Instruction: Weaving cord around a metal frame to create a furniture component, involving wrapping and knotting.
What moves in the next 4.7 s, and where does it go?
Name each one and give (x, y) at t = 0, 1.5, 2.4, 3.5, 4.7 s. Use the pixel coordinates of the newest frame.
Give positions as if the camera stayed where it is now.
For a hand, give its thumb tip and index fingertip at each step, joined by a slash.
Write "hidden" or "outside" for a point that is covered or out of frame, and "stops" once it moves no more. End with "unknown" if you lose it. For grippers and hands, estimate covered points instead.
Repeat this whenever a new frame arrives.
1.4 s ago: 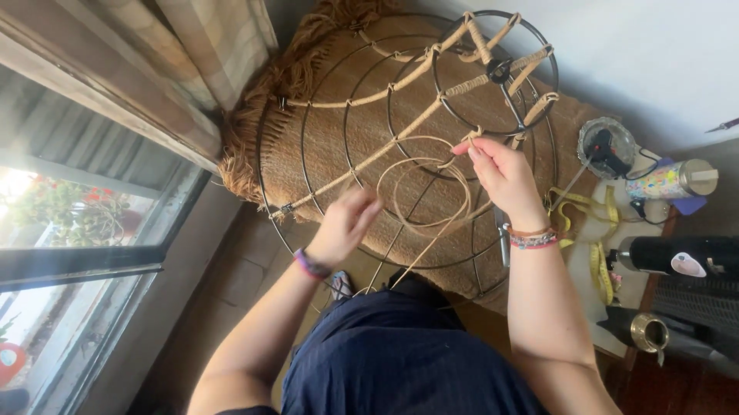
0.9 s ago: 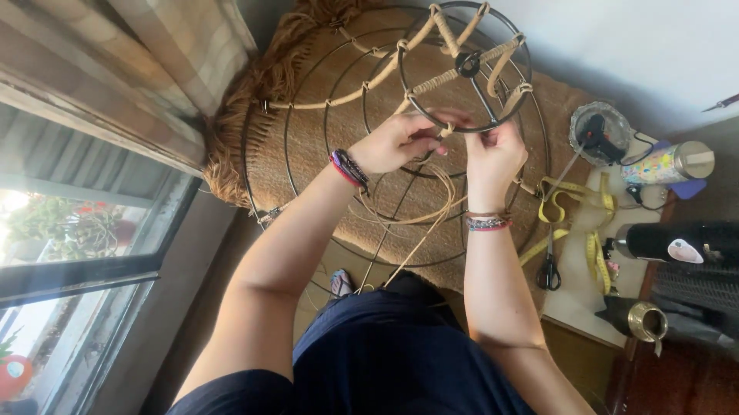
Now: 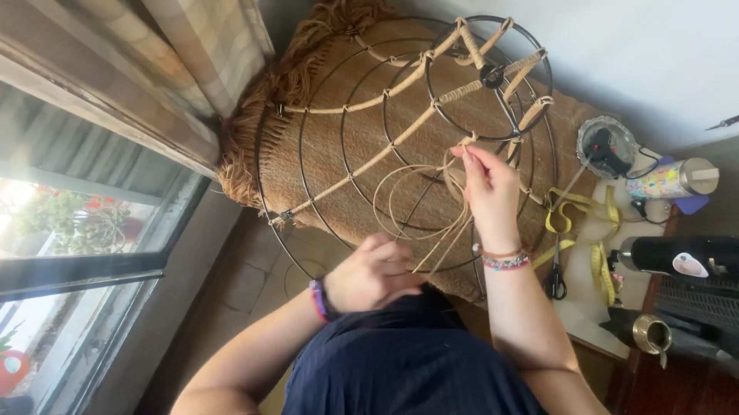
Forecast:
tan weaving cord: (430, 207) (455, 199) (458, 203) (464, 204) (446, 188)
left hand: (423, 294)/(417, 281) (440, 156)/(441, 149) (450, 158)/(453, 153) (458, 207)/(448, 204) (434, 291)/(433, 286)
right hand: (467, 160)/(462, 151) (492, 137)/(519, 137) (474, 162)/(467, 158) (477, 172)/(471, 166) (470, 154)/(457, 161)

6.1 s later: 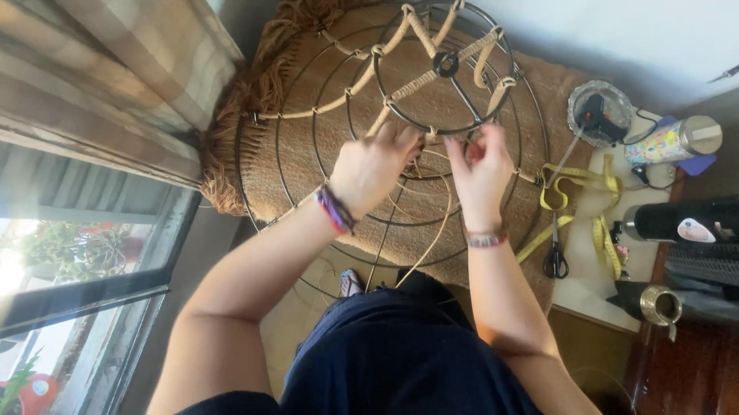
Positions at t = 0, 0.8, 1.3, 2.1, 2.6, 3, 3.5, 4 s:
tan weaving cord: (436, 190) (441, 188) (423, 178) (411, 167) (400, 155) (406, 159) (433, 160) (444, 161)
black binder clip: hidden hidden hidden hidden hidden (668, 202) (601, 184) (518, 162)
yellow measuring tape: (577, 205) (577, 205) (577, 205) (577, 205) (577, 205) (607, 197) (578, 195) (557, 196)
left hand: (412, 150)/(410, 140) (433, 158)/(431, 139) (418, 149)/(410, 142) (420, 146)/(400, 161) (412, 138)/(393, 165) (426, 143)/(406, 154) (430, 147)/(415, 162) (432, 147)/(419, 157)
right hand: (449, 133)/(469, 132) (465, 152)/(497, 130) (440, 127)/(462, 136) (573, 259)/(594, 248) (609, 251)/(615, 231) (669, 223)/(677, 210) (646, 189)/(644, 176) (530, 173)/(541, 165)

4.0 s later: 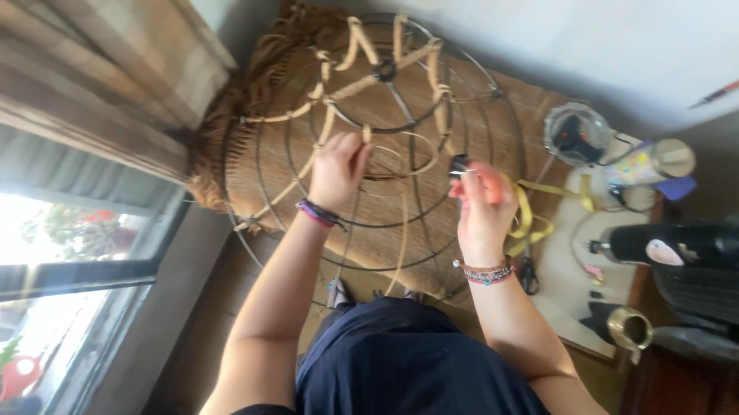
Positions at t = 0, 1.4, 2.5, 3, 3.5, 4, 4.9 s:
tan weaving cord: (398, 164) (376, 191) (379, 160) (379, 160) (379, 160) (379, 160) (361, 172)
black binder clip: (460, 166) (367, 144) (360, 138) stops
yellow measuring tape: (529, 210) (529, 210) (544, 213) (536, 214) stops
left hand: (372, 145)/(360, 154) (347, 147)/(348, 163) (514, 242)/(528, 239) (504, 226)/(504, 212) (531, 263)/(557, 245) (454, 242)/(463, 238) (336, 196)/(340, 198)
right hand: (464, 174)/(473, 167) (368, 144)/(375, 120) (539, 250)/(554, 236) (568, 252)/(582, 241) (599, 258)/(622, 232) (493, 236)/(486, 222) (402, 192)/(406, 178)

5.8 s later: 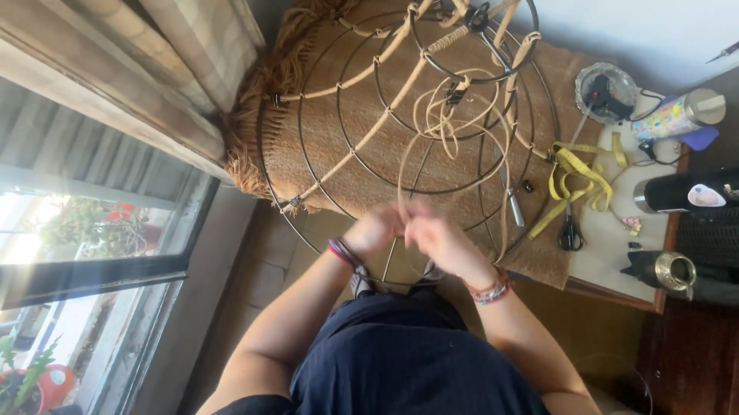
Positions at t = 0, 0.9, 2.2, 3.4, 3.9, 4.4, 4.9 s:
tan weaving cord: (445, 144) (435, 162) (441, 158) (436, 172) (431, 175) (439, 171) (430, 181)
left hand: (401, 220)/(431, 212) (385, 221)/(397, 231) (448, 197)/(445, 196) (398, 208)/(425, 181) (401, 223)/(418, 232) (371, 268)/(366, 273) (384, 191)/(404, 184)
right hand: (413, 237)/(410, 246) (393, 258)/(389, 269) (418, 207)/(412, 190) (407, 274)/(399, 287) (404, 230)/(400, 235) (427, 193)/(408, 201) (394, 261)/(395, 272)

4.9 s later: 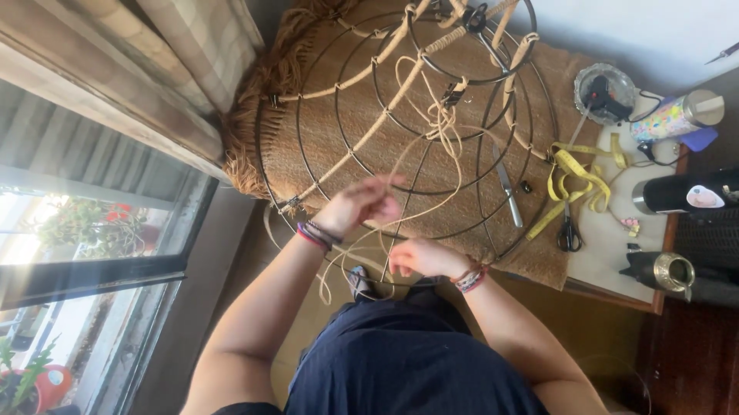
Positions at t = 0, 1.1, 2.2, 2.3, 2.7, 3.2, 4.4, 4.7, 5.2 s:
tan weaving cord: (430, 179) (452, 151) (448, 169) (443, 175) (451, 167) (447, 169) (459, 176) (455, 162) (446, 159)
left hand: (383, 189)/(403, 181) (467, 227)/(460, 209) (415, 265)/(413, 283) (411, 206)/(436, 192) (398, 175)/(422, 176) (386, 267)/(409, 270) (438, 131)/(432, 117) (422, 143)/(425, 144) (393, 156)/(407, 176)
right hand: (393, 259)/(394, 270) (426, 198)/(424, 171) (441, 211)/(417, 215) (420, 262)/(428, 278) (418, 268)/(421, 281) (417, 226)/(396, 219) (447, 195)/(443, 189) (460, 184)/(456, 180) (421, 227)/(418, 229)

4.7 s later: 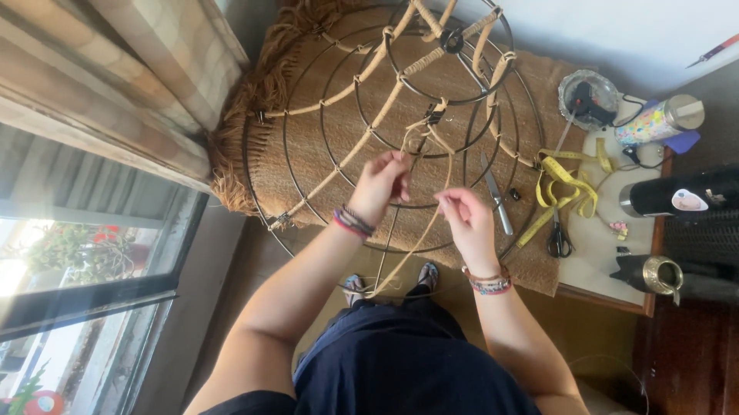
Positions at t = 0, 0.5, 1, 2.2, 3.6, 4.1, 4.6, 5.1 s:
tan weaving cord: (439, 179) (430, 176) (431, 177) (433, 183) (447, 169) (439, 168) (443, 162) (431, 180)
left hand: (406, 161)/(409, 162) (377, 175)/(393, 194) (397, 278)/(405, 293) (380, 241)/(410, 236) (424, 147)/(416, 148) (402, 153)/(404, 150) (408, 163)/(408, 166) (382, 162)/(408, 180)
right hand: (445, 200)/(441, 197) (409, 244)/(405, 246) (417, 208)/(391, 206) (408, 272)/(405, 285) (438, 202)/(435, 192) (462, 196)/(457, 218) (477, 180)/(493, 163) (419, 226)/(415, 227)

